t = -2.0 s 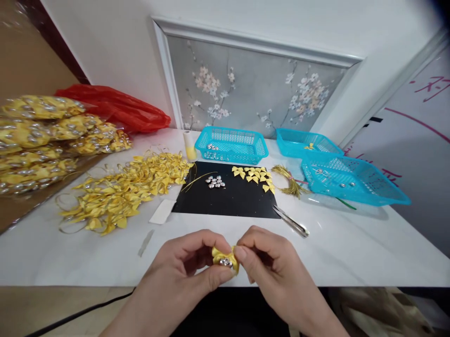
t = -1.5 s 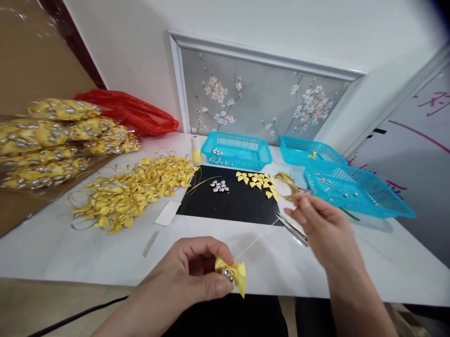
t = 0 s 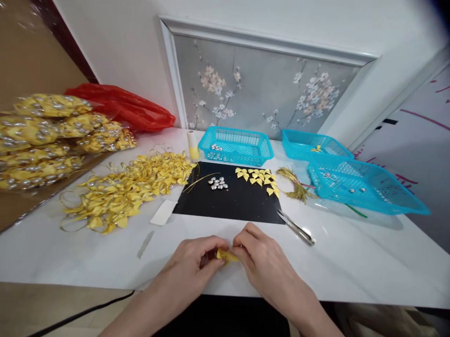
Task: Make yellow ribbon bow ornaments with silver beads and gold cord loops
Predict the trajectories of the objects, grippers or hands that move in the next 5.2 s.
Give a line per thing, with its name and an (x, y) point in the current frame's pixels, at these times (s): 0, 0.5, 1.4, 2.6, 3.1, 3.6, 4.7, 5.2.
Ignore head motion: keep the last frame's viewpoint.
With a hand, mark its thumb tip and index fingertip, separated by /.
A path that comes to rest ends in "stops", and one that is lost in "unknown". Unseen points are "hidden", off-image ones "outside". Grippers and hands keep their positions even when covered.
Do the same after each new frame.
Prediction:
yellow ribbon bow with silver bead: (226, 256) (222, 248) stops
gold cord piece: (198, 180) (198, 180) (198, 180) (198, 180) hidden hidden (234, 248) (233, 242)
sewing needle with thread: hidden (275, 210) hidden (260, 223) hidden hidden (248, 201) (244, 212)
left hand: (224, 257)/(232, 257) (218, 251)/(226, 249) (208, 261)/(232, 260) (211, 190)/(211, 185) (210, 175)/(211, 168) unknown
right hand: (239, 245)/(233, 254) (288, 217)/(272, 206) (238, 252)/(222, 254) (270, 225)/(260, 225) (271, 223)/(261, 224) (265, 223)/(255, 229) (245, 205)/(241, 218) (245, 230)/(229, 220)

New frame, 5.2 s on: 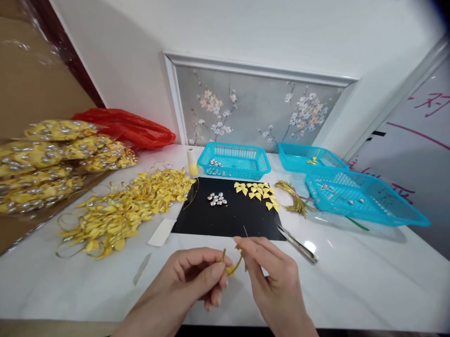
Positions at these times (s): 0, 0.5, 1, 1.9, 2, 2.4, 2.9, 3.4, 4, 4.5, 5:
yellow ribbon bow with silver bead: (231, 270) (231, 270) (231, 270) (227, 273) (226, 272) (227, 273) (229, 271) (226, 273) (229, 271) (231, 274) (242, 274)
gold cord piece: (234, 268) (217, 270) (218, 268) (220, 265) (219, 265) hidden hidden hidden (225, 282) (243, 289) (234, 285)
sewing needle with thread: (245, 231) hidden hidden hidden hidden (234, 256) hidden hidden hidden hidden hidden
left hand: (232, 261)/(232, 278) (229, 266)/(222, 292) (225, 270)/(226, 265) (213, 274)/(225, 283) (213, 274)/(226, 287) (214, 268)/(227, 284) (218, 266)/(230, 278) (213, 269)/(228, 279) (218, 262)/(228, 266) (220, 265)/(225, 278) (224, 269)/(244, 271)
right hand: (247, 251)/(230, 241) (239, 269)/(220, 256) (242, 271)/(224, 277) (239, 274)/(224, 279) (239, 275)/(225, 280) (241, 271)/(226, 281) (242, 272)/(228, 264) (240, 271)/(225, 275) (247, 270)/(231, 274) (257, 269)/(251, 281) (260, 286)/(244, 290)

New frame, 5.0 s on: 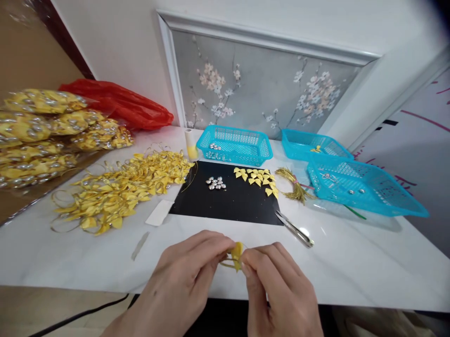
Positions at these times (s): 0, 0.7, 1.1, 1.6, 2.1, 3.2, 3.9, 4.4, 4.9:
yellow ribbon bow with silver bead: (236, 255) (232, 257) (228, 258) (224, 258) (225, 257) (225, 254) (223, 249) (221, 248) (219, 247)
gold cord piece: (227, 265) (233, 284) (226, 289) (221, 284) (227, 280) (222, 283) (220, 283) (210, 276) (199, 269)
left hand: (218, 249)/(238, 252) (221, 266)/(236, 267) (220, 257)/(233, 275) (216, 260)/(230, 276) (218, 264)/(224, 272) (219, 257)/(223, 268) (214, 253)/(214, 247) unknown
right hand: (254, 266)/(238, 269) (246, 267)/(232, 275) (243, 269)/(227, 267) (243, 269)/(225, 280) (245, 267)/(227, 274) (240, 264)/(227, 277) (245, 250)/(231, 253) (217, 194)/(184, 179) (208, 302)/(183, 317)

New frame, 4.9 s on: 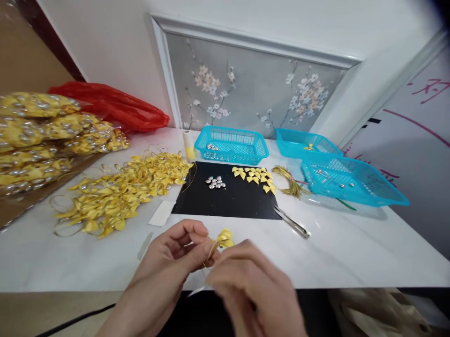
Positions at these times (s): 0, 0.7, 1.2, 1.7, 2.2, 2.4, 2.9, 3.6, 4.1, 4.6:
yellow ribbon bow with silver bead: (224, 240) (225, 239) (225, 241) (225, 244) (224, 247) (223, 247) (223, 249) (224, 251) (226, 252) (226, 256)
gold cord piece: (208, 260) (215, 273) (214, 274) (212, 277) (209, 282) (208, 284) (207, 287) (206, 287) (205, 292) (205, 293)
left hand: (222, 242)/(207, 238) (222, 243)/(210, 241) (221, 245)/(214, 241) (223, 249)/(215, 247) (222, 254)/(213, 250) (221, 254)/(212, 250) (221, 254)/(211, 252) (223, 257)/(211, 258) (222, 256)/(210, 259) (228, 260)/(214, 260)
right hand: (219, 288)/(197, 302) (250, 259)/(232, 249) (247, 257)/(231, 254) (247, 251)/(231, 255) (245, 253)/(228, 258) (246, 254)/(226, 255) (244, 257)/(228, 262) (247, 255)/(231, 261) (247, 256)/(229, 264) (244, 256)/(229, 266)

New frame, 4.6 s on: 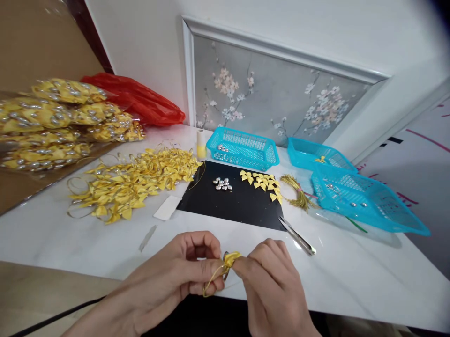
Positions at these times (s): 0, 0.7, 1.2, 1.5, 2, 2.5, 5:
yellow ribbon bow with silver bead: (231, 259) (233, 260) (230, 248) (224, 240) (217, 241) (217, 248) (204, 244)
gold cord piece: (207, 295) (209, 298) (211, 285) (207, 273) (209, 274) (201, 287) (199, 284)
sewing needle with thread: hidden hidden hidden (234, 259) (224, 254) hidden hidden
left hand: (233, 264)/(219, 262) (235, 262)/(220, 262) (230, 253)/(217, 256) (225, 244)/(211, 253) (216, 253)/(207, 258) (218, 256)/(201, 266) (203, 251)/(198, 260)
right hand: (249, 263)/(232, 270) (247, 262)/(235, 272) (247, 259)/(243, 252) (247, 259)/(235, 269) (242, 253)/(224, 257) (229, 254)/(218, 264) unknown

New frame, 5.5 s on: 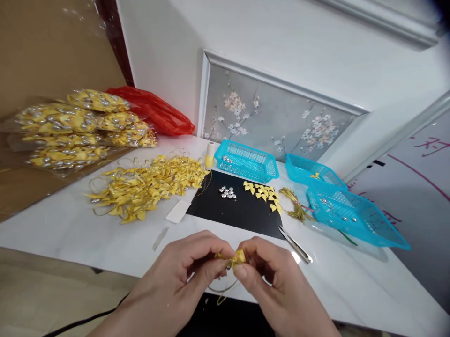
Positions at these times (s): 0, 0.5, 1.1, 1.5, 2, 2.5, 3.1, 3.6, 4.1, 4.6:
yellow ribbon bow with silver bead: (237, 257) (237, 261) (238, 257) (239, 253) (239, 245) (234, 239) (235, 237) (235, 240) (235, 241) (236, 246)
gold cord piece: (222, 290) (222, 284) (224, 282) (227, 280) (229, 272) (229, 266) (230, 265) (231, 268) (233, 266) (235, 270)
left hand: (230, 254)/(237, 268) (222, 255)/(233, 268) (222, 253)/(237, 265) (236, 248)/(234, 261) (238, 242)/(227, 242) (232, 239)/(220, 241) (233, 237)/(220, 241) (233, 246)/(222, 240) (233, 249)/(224, 242) (237, 253)/(227, 245)
right hand: (235, 261)/(234, 269) (233, 255)/(234, 279) (237, 254)/(236, 280) (239, 250)/(236, 272) (271, 257)/(260, 241) (253, 263)/(233, 250) (252, 262)/(233, 246) (251, 260)/(231, 249) (250, 258)/(232, 248) (247, 256)/(231, 257)

